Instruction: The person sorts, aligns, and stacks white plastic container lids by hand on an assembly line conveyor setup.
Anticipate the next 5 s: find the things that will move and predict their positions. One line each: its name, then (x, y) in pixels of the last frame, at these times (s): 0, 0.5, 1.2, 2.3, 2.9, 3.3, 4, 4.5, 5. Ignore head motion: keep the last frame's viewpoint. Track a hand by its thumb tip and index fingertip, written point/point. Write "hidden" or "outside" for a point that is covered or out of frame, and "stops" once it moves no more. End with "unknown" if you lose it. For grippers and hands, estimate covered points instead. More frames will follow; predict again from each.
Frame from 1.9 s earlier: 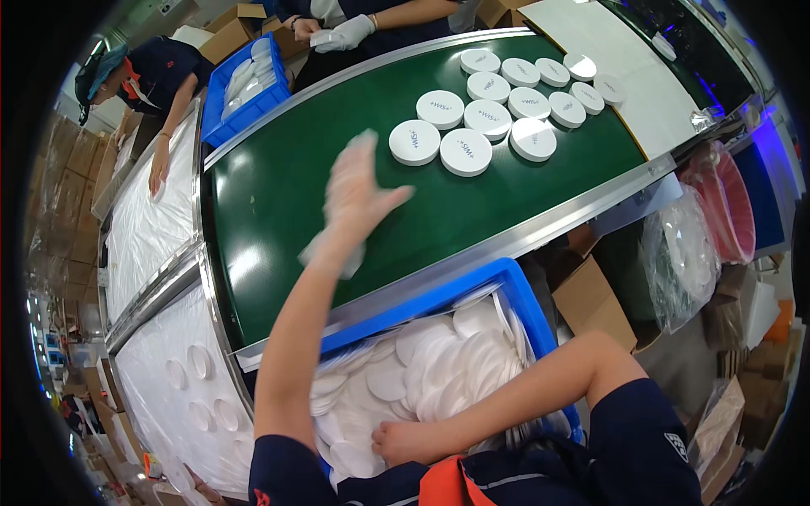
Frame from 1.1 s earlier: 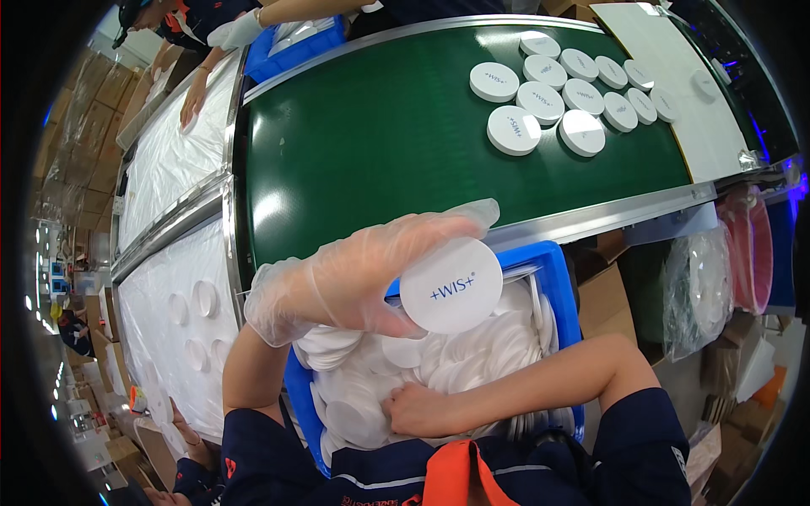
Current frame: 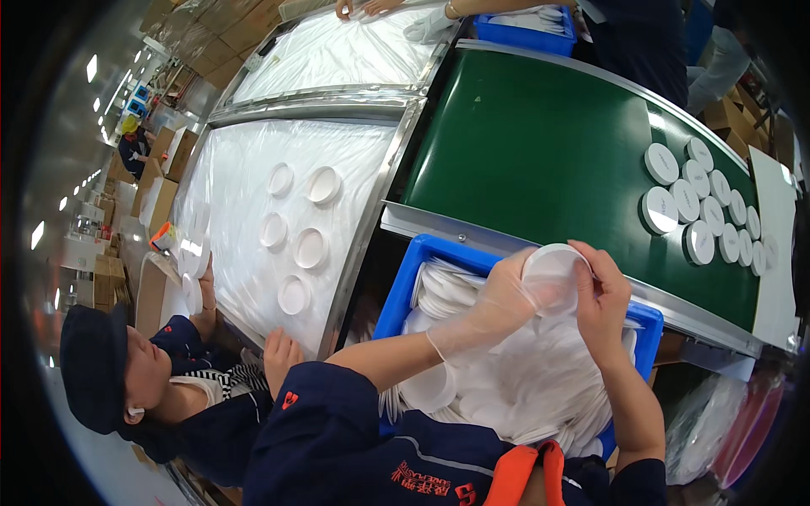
white plastic lid with logo: (554, 278) (344, 170) (416, 175) hidden hidden hidden hidden hidden hidden
white plastic lid with logo: (658, 210) (658, 210) (636, 183) (540, 254) (383, 136) hidden hidden hidden hidden
white plastic lid with logo: (683, 200) (683, 200) (683, 200) (683, 200) (683, 200) (683, 200) (654, 177) (641, 244) (618, 237)
thin white liner disc: hidden hidden (597, 279) (558, 264) hidden hidden hidden hidden hidden
left hand: (563, 278)/(562, 263) (294, 170)/(287, 154) (647, 207)/(645, 178) (565, 238)/(568, 241) (355, 147)/(359, 156) (323, 177)/(307, 168) (640, 209)/(654, 142) (624, 274)/(643, 197) (625, 264)/(635, 192)
right hand: (573, 267)/(575, 235) (450, 419)/(443, 410) (611, 280)/(617, 278) (577, 246)/(572, 243) (497, 381)/(486, 358) (467, 411)/(460, 401) (458, 412)/(459, 402) (463, 416)/(464, 405) (497, 406)/(495, 403)

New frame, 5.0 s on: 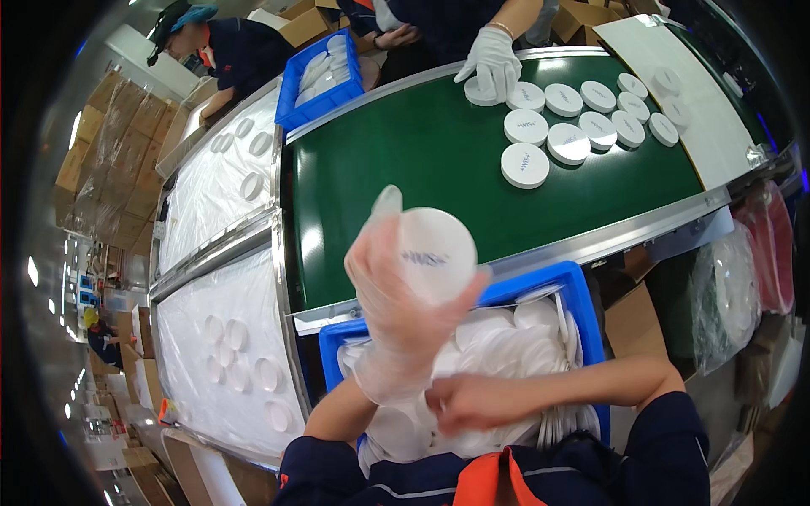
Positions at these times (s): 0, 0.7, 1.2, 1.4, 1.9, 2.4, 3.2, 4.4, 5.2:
white plastic lid with logo: (433, 256) (415, 302) (295, 314) (268, 315) (268, 315) (268, 315) (268, 315) (268, 315) hidden
white plastic lid with logo: (524, 164) (524, 164) (524, 164) (524, 164) (522, 174) (480, 325) (309, 363) (307, 319) (266, 316)
left hand: (468, 266)/(408, 215) (406, 289)/(409, 283) (269, 259)/(234, 254) (472, 197)/(441, 151) (528, 204)/(509, 136) (459, 362)/(494, 262) (274, 379)/(301, 339) (309, 319)/(315, 307) (453, 221)/(441, 169)
right hand: (455, 431)/(454, 429) (425, 288)/(416, 271) (452, 385)/(449, 371) (413, 374)/(412, 365) (412, 375)/(414, 366) (423, 362)/(416, 354) (414, 416)/(410, 391) (422, 355)/(403, 321) (445, 464)/(444, 456)

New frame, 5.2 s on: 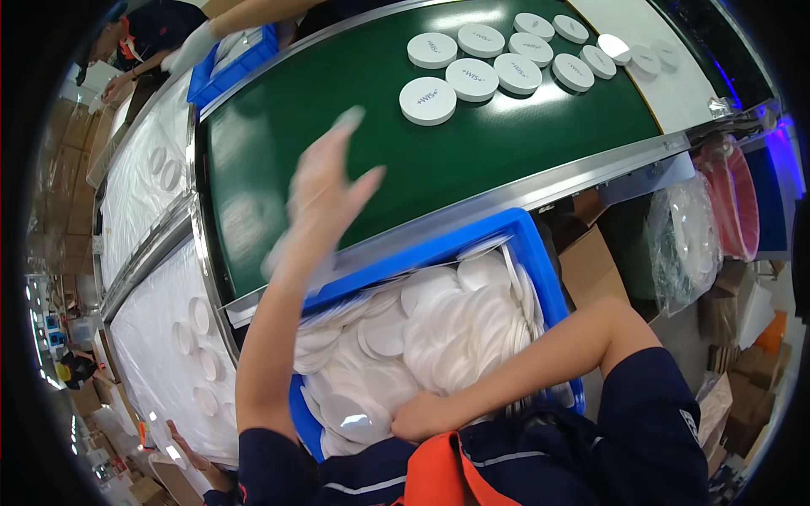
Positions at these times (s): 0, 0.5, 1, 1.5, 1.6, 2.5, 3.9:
white plastic lid with logo: (428, 100) (324, 224) (252, 412) (261, 420) (271, 417) (199, 319) hidden
white plastic lid with logo: (472, 80) (472, 80) (472, 80) (472, 80) (472, 80) (472, 80) (328, 281)
left hand: (373, 174)/(353, 118) (296, 213)/(329, 186) (225, 431)/(236, 383) (234, 436)/(252, 384) (246, 432)/(265, 383) (220, 327)/(188, 317) (354, 275)/(366, 258)
right hand: (411, 440)/(410, 432) (417, 442)/(416, 435) (358, 405)/(340, 377) (339, 397)/(335, 396) (323, 383)/(328, 380) (428, 428)/(426, 420) (358, 252)/(367, 243)

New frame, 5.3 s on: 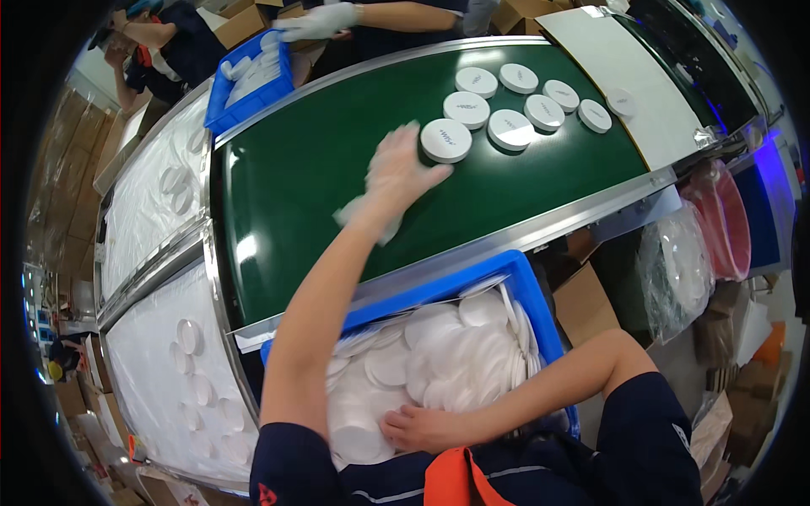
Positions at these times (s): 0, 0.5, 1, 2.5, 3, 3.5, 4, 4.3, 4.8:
white plastic lid with logo: (445, 140) (391, 293) (406, 322) (423, 332) (189, 333) (199, 329) stops
white plastic lid with logo: (466, 110) (466, 110) (466, 110) (466, 110) (466, 110) (431, 122) (340, 319) (324, 384) (345, 383)
left hand: (436, 169)/(414, 123) (427, 311)/(361, 252) (441, 335)/(374, 290) (392, 315)/(398, 319) (214, 337)/(207, 348) (433, 147)/(407, 107) (398, 318)/(322, 265) (404, 375)/(313, 325) (360, 400)/(327, 352)
right hand: (405, 451)/(401, 440) (443, 333)/(439, 329) (431, 282)/(419, 298) (427, 313)/(435, 313) (430, 410)/(396, 384) (424, 441)/(411, 433) (433, 330)/(428, 324) (393, 322)/(385, 336) (378, 358)/(363, 350)

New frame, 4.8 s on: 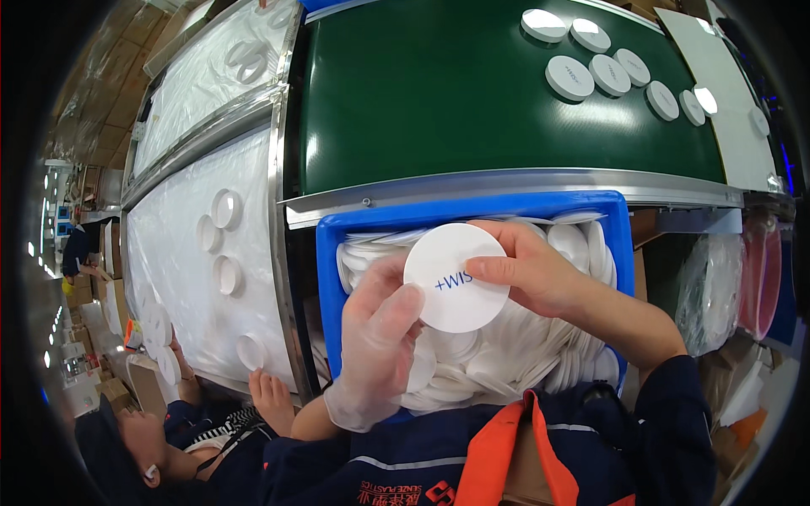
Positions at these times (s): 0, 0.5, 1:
white plastic lid with logo: (456, 277) (446, 299) (446, 313)
left hand: (439, 310)/(397, 245) (395, 292)/(419, 275) (389, 318)/(409, 302)
right hand: (466, 262)/(440, 252) (470, 254)/(435, 271) (477, 246)/(440, 272)

